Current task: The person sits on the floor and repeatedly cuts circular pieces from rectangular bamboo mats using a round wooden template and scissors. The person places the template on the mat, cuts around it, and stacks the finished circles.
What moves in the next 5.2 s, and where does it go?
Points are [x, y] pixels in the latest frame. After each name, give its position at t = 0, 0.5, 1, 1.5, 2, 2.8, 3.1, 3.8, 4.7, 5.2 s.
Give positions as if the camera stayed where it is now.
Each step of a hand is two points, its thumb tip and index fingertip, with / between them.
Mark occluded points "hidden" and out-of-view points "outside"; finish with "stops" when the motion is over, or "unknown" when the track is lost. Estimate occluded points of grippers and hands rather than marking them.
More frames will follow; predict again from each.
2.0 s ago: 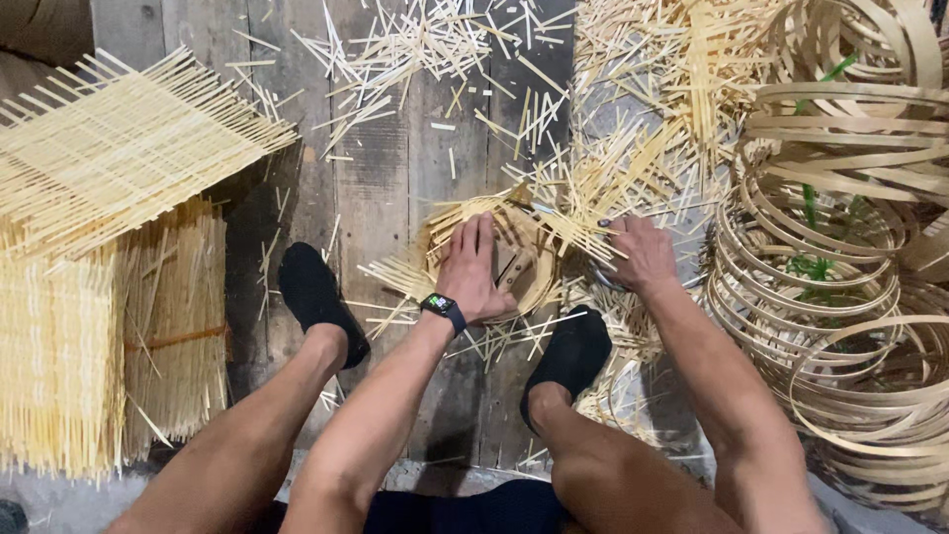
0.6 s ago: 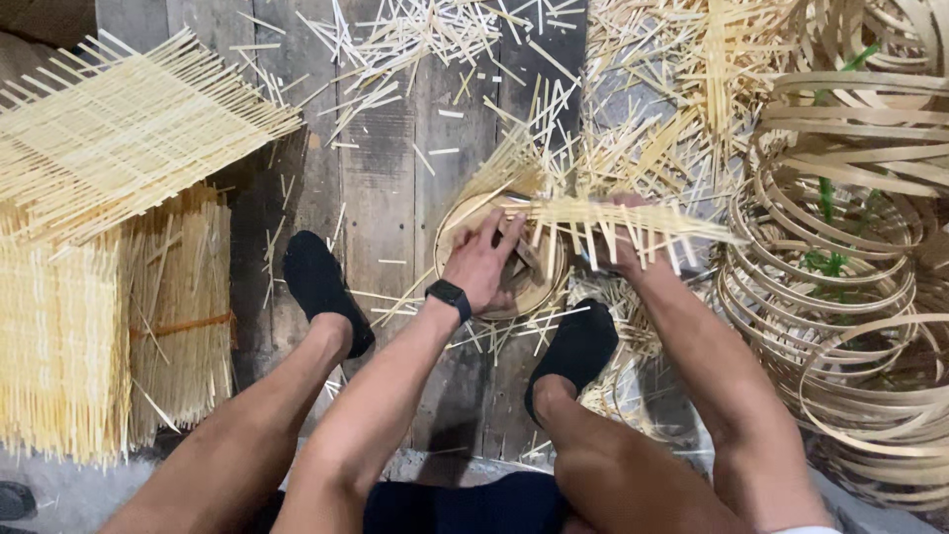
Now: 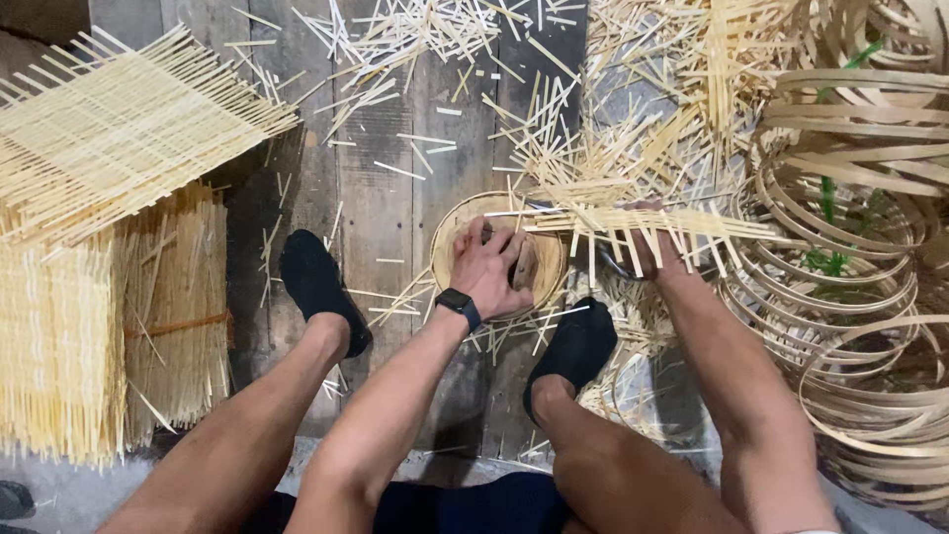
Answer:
metal scissors: [593, 227] [572, 219] [570, 216] [694, 134] [643, 208] stops
round wooden template: [503, 258] [502, 265] [498, 267] [497, 257] [506, 278] [503, 272] [508, 268] [516, 247] [603, 259] [566, 256]
round woven bamboo tray: [500, 255] [500, 263] [494, 266] [496, 254] [508, 269] [504, 269] [510, 267] [509, 237] [478, 256] outside
bamboo mat offcut: [645, 223] [667, 208] [652, 186] [716, 74] [733, 75] stops
left hand: [526, 300]/[522, 236] [505, 318]/[533, 260] [511, 306]/[523, 282] [528, 272]/[511, 238] [510, 225]/[504, 205] [452, 253]/[446, 251] [453, 249]/[448, 249] [469, 273]/[468, 251] [425, 243]/[427, 239] [498, 210]/[496, 211]
right hand: [598, 224]/[611, 214] [594, 228]/[605, 216] [602, 235]/[613, 215] [665, 160]/[689, 176] [576, 259]/[591, 247] [562, 279]/[562, 279] [569, 274]/[566, 276] [568, 263]/[588, 242] [659, 264]/[624, 239] [623, 263]/[590, 235]

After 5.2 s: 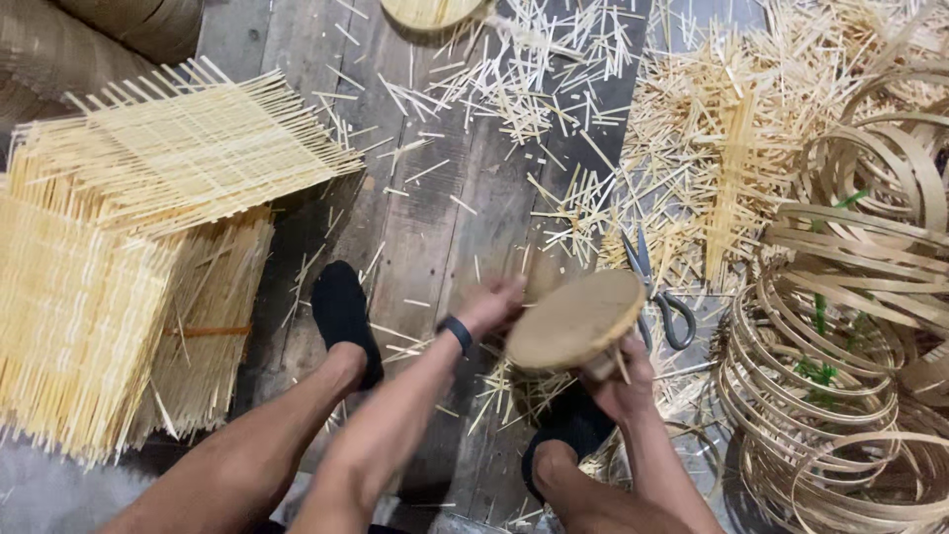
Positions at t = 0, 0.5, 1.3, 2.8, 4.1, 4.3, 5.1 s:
round wooden template: [575, 320] [520, 283] hidden hidden hidden hidden hidden
rectangular woven bamboo mat: [215, 145] [189, 141] [505, 286] [504, 272] [514, 291] stops
thin bamboo hoop: hidden hidden hidden [770, 410] [521, 273] [516, 286] [510, 295]
left hand: [511, 275]/[507, 277] [283, 165]/[289, 179] [495, 358]/[494, 374] [484, 354]/[505, 300] [443, 242]/[445, 244] [452, 266]/[449, 252] [448, 286]/[444, 276]
right hand: [626, 332]/[597, 306] [555, 324]/[547, 319] [567, 315]/[572, 302] [760, 451]/[789, 465] [595, 280]/[600, 268] [580, 295]/[586, 276] [575, 302]/[584, 291]

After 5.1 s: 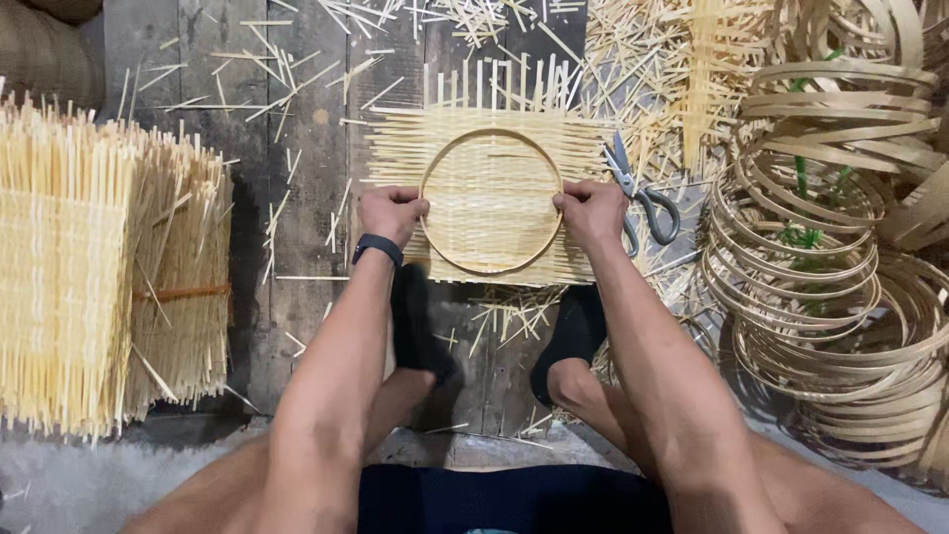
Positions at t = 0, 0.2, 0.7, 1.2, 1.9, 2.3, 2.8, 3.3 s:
rectangular woven bamboo mat: [489, 190] [489, 190] [489, 190] [513, 152] [511, 152] [502, 162] [497, 176] [531, 134]
thin bamboo hoop: [491, 202] [492, 203] [494, 209] [510, 180] [506, 180] [500, 182] [495, 195] [526, 130]
left hand: [424, 204]/[418, 194] [424, 205]/[416, 194] [429, 208]/[420, 199] [496, 110]/[496, 99] [490, 111]/[491, 103] [491, 114]/[490, 113] [478, 116]/[474, 128] [515, 148]/[498, 123]
right hand: [559, 196]/[567, 183] [560, 197]/[568, 186] [560, 203]/[566, 192] [456, 255]/[465, 192] [463, 247]/[462, 197] [498, 156]/[499, 126] [532, 102]/[522, 118] [709, 213]/[712, 216]

